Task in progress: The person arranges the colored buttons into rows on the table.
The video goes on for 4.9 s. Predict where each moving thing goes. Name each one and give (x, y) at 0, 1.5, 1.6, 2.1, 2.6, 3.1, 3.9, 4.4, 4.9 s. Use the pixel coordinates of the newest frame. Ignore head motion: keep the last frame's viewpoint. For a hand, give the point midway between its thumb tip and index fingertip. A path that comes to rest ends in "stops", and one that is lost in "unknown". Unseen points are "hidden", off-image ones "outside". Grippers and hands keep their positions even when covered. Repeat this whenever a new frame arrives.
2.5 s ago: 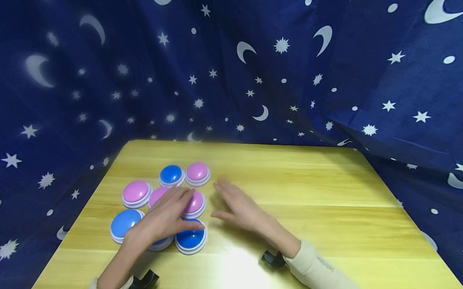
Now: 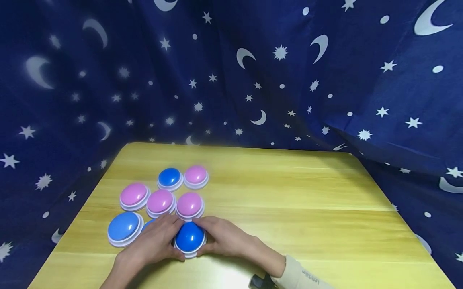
dark blue button: (190, 238) (224, 185) (226, 183) (232, 178) (232, 172) stops
left hand: (190, 244) (225, 188) (227, 186) (235, 183) (234, 178) (233, 178) stops
right hand: (194, 240) (232, 186) (233, 184) (241, 178) (240, 171) stops

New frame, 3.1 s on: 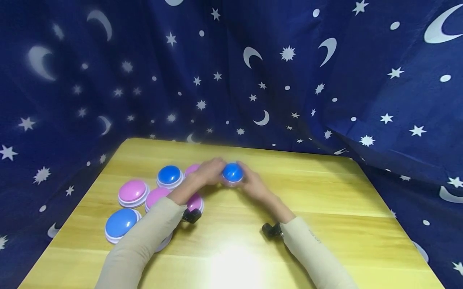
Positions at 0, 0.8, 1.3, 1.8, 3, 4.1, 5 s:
pink button: (193, 171) (193, 171) (193, 171) (193, 171) (196, 174) (201, 171) (238, 167)
left hand: (233, 178) (232, 179) (232, 178) (231, 179) (195, 182) (202, 176) (239, 171)
right hand: (239, 172) (238, 172) (238, 172) (239, 174) (202, 178) (206, 172) (249, 167)

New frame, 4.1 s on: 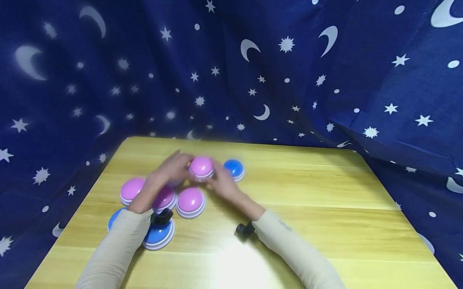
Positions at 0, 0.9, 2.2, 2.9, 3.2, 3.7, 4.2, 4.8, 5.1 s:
pink button: (201, 168) (239, 163) (256, 170) stops
left hand: (203, 173) (240, 167) (257, 174) (257, 174) (257, 174) (257, 174) (252, 165) (223, 164) (207, 175)
right hand: (207, 169) (250, 163) (268, 171) (270, 171) (269, 171) (271, 170) (270, 162) (249, 162) (233, 169)

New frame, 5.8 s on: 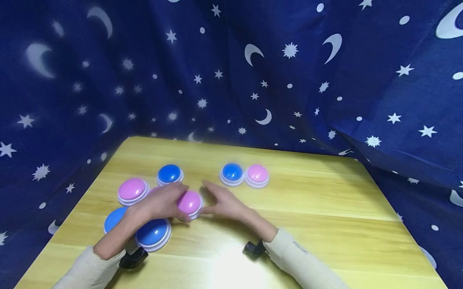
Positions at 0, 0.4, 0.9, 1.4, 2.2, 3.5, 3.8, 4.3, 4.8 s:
pink button: (189, 203) (189, 203) (190, 203) (207, 190) (253, 178) (285, 175) (285, 177) stops
left hand: (193, 208) (187, 213) (189, 212) (210, 193) (257, 179) (290, 175) (289, 176) (284, 179) (284, 179)
right hand: (204, 198) (198, 204) (195, 207) (214, 192) (265, 178) (299, 177) (298, 178) stops

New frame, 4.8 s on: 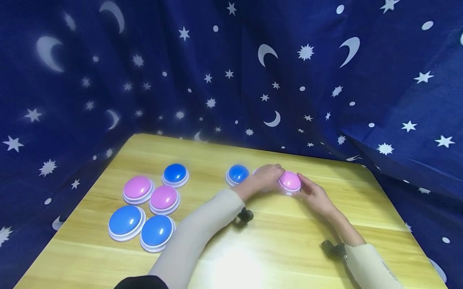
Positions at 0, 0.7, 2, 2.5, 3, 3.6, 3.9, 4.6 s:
left hand: (291, 183) (291, 184) (255, 167) (190, 200) (152, 233) (156, 240) (156, 239) (161, 238)
right hand: (302, 184) (302, 185) (286, 168) (237, 185) (189, 216) (174, 225) (169, 230) (168, 232)

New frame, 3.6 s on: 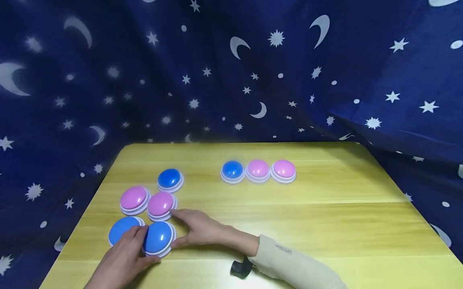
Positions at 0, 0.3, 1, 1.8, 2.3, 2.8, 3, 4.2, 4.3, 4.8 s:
light blue button: (158, 238) (159, 238) (160, 237) (186, 212) (213, 194) (244, 180) (254, 176) (301, 166) (302, 166) (309, 166)
left hand: (158, 246) (157, 245) (161, 243) (185, 216) (212, 197) (244, 181) (255, 178) (305, 168) (305, 166) (313, 167)
right hand: (172, 230) (168, 235) (167, 237) (194, 214) (220, 196) (254, 180) (266, 178) (314, 169) (314, 167) (322, 167)

